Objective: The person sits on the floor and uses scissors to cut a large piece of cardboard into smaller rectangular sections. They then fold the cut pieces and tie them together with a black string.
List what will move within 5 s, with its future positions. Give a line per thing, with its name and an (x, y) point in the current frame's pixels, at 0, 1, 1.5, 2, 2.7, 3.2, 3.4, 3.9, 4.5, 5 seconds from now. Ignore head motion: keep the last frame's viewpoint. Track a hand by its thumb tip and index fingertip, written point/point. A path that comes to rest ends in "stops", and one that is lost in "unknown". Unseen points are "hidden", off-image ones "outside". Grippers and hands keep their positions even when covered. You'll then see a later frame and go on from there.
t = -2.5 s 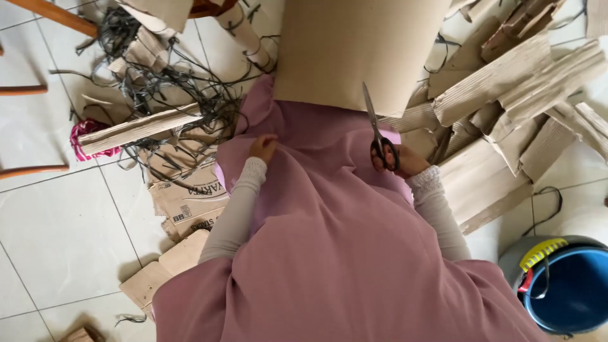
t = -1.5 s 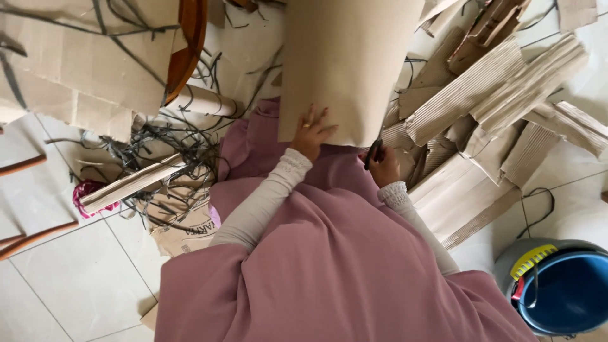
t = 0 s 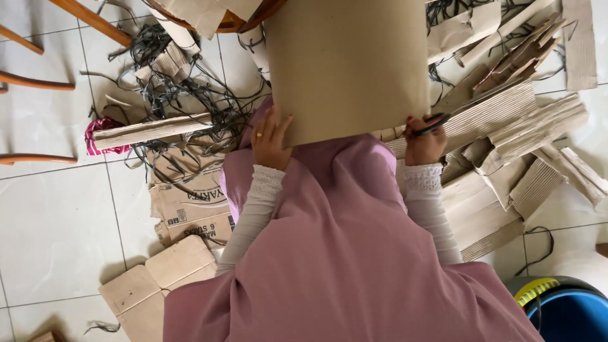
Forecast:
black-handled scissors: (449, 113) (331, 142) (415, 121) (440, 152) (344, 154) (367, 155) (359, 143) (371, 141) (343, 130) (347, 135)
large curved brown cardboard sheet: (348, 63) (349, 69) (373, 70) (357, 87) (309, 95) (290, 86) (291, 89) (289, 74) (272, 60) (268, 63)
left hand: (283, 132)/(293, 117) (330, 153)/(331, 146) (325, 136)/(316, 126) (340, 130)/(330, 119) (265, 123)/(234, 100) (223, 135)/(191, 124) (224, 137)/(195, 127) (229, 143)/(205, 132) (320, 157)/(322, 138) (338, 133)/(329, 124)
right hand: (408, 118)/(424, 118) (344, 149)/(353, 139) (403, 130)/(416, 125) (407, 157)/(430, 158) (351, 168)/(356, 159) (360, 170)/(364, 167) (343, 151)/(347, 158) (343, 137)/(347, 141) (311, 132)/(319, 136) (371, 155)/(340, 162)

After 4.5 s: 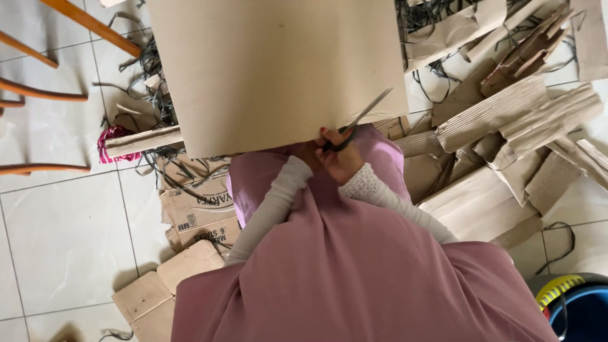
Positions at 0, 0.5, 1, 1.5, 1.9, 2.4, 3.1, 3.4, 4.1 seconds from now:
black-handled scissors: (352, 125) (357, 130) (391, 164) (371, 142) (368, 145) (363, 135) (360, 121) (363, 111) (354, 95)
large curved brown cardboard sheet: (280, 57) (274, 62) (254, 62) (254, 64) (250, 63) (245, 67) (242, 65) stops
left hand: (330, 155)/(330, 136) (347, 130)/(337, 123) (353, 131)/(351, 125) (346, 127)/(346, 129) (336, 127)/(340, 130) (321, 132)/(328, 128) (316, 133)/(318, 125) (318, 131)/(322, 127) (318, 128)/(324, 127)
right hand: (321, 129)/(328, 133) (382, 149)/(351, 158) (419, 169)/(387, 194) (397, 152)/(356, 164) (376, 157)/(360, 171) (370, 144)/(357, 159) (361, 130)/(354, 144) (370, 118)/(353, 138) (365, 98)/(347, 123)

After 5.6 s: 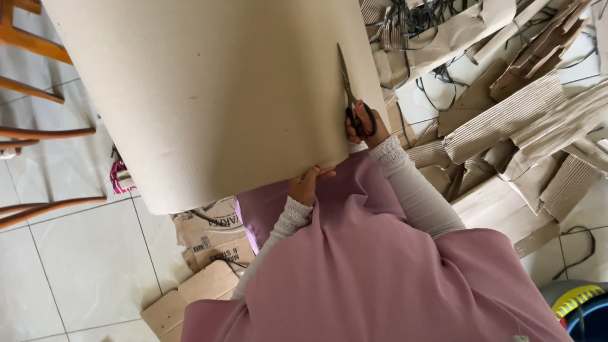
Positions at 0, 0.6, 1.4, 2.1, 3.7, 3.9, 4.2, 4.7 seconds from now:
black-handled scissors: (350, 95) (344, 85) (336, 68) (339, 44) (326, 3) (342, 25) (358, 40) (351, 101)
large curved brown cardboard sheet: (219, 87) (218, 83) (205, 80) (217, 75) (211, 80) (220, 86) (213, 93) (226, 96)
left hand: (328, 163)/(321, 155) (315, 163)/(319, 161) (308, 175)/(309, 172) (310, 171)/(322, 179) (310, 176)/(316, 188) (305, 180)/(315, 191) (302, 183)/(310, 193) (310, 183)/(317, 183)
right hand: (359, 98)/(348, 124) (345, 92)/(341, 115) (339, 73)/(335, 96) (341, 49)/(338, 75) outside/(330, 35) (332, 3)/(338, 37) (343, 47)/(337, 62) (307, 136)/(318, 111)

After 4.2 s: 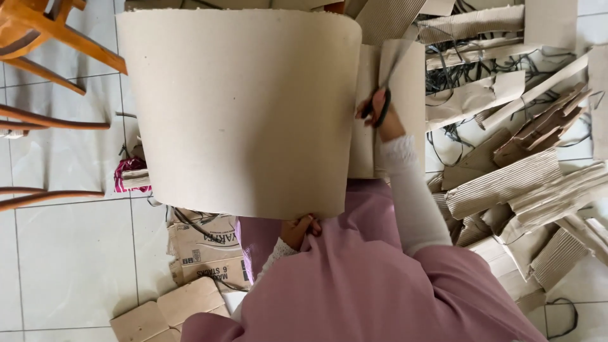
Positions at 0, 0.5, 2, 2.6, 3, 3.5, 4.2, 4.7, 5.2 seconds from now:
black-handled scissors: (385, 87) (380, 144) (324, 45) (297, 19) outside outside stops
large curved brown cardboard sheet: (242, 112) (257, 119) (242, 156) (196, 57) (160, 27) (52, 38) (211, 5) (207, 1) outside
left hand: (312, 212)/(318, 224) (318, 213)/(324, 214) (129, 213)/(142, 217) (13, 140)/(53, 153) outside/(21, 110) outside outside (203, 21)/outside (214, 34)/outside
right hand: (370, 91)/(361, 102) (330, 170)/(343, 149) (325, 62)/(333, 60) (334, 1)/(314, 5) (335, 58)/(334, 36) (216, 18)/outside (250, 24)/outside (251, 30)/(270, 0) (250, 29)/(270, 1)

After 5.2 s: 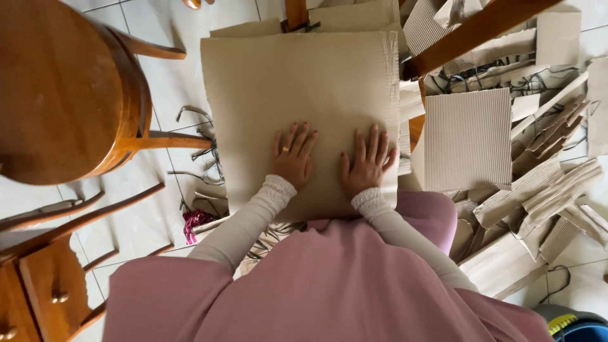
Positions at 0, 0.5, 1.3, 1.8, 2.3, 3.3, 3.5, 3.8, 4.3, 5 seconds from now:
large curved brown cardboard sheet: (304, 123) (301, 120) (301, 121) (307, 131) (314, 172) hidden outside outside outside outside
left hand: (307, 157)/(315, 133) (305, 159)/(319, 138) (305, 162)/(315, 141) (344, 215)/(339, 193) (283, 209)/(251, 207) unknown
right hand: (342, 155)/(357, 132) (334, 163)/(347, 135) (342, 164)/(382, 129) (375, 146)/(390, 136) (415, 192)/(424, 186) unknown

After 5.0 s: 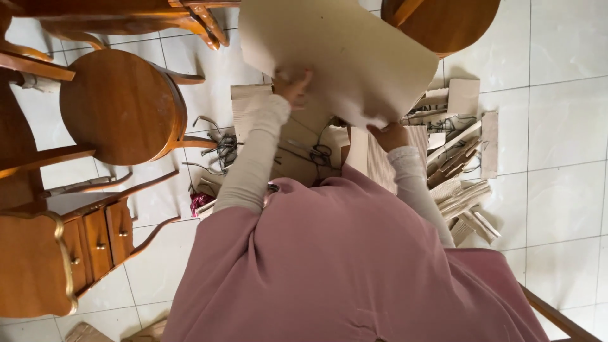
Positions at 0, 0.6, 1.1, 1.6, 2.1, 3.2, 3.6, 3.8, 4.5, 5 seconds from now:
left hand: (317, 68)/(274, 68) (337, 67)/(290, 67) (332, 71)/(279, 80) (330, 86)/(301, 86) (349, 74)/(292, 53) (328, 42)/(326, 13) (339, 37)/(350, 15) (337, 46)/(356, 11) (295, 44)/outside (300, 37)/(298, 3)
right hand: (367, 127)/(382, 134) (371, 73)/(400, 31) (381, 62)/(403, 43) (405, 65)/(428, 46) (374, 89)/(399, 35) (372, 71)/(395, 34) (384, 82)/(400, 54) (387, 88)/(406, 67) (349, 70)/(373, 18) (350, 51)/(364, 25)

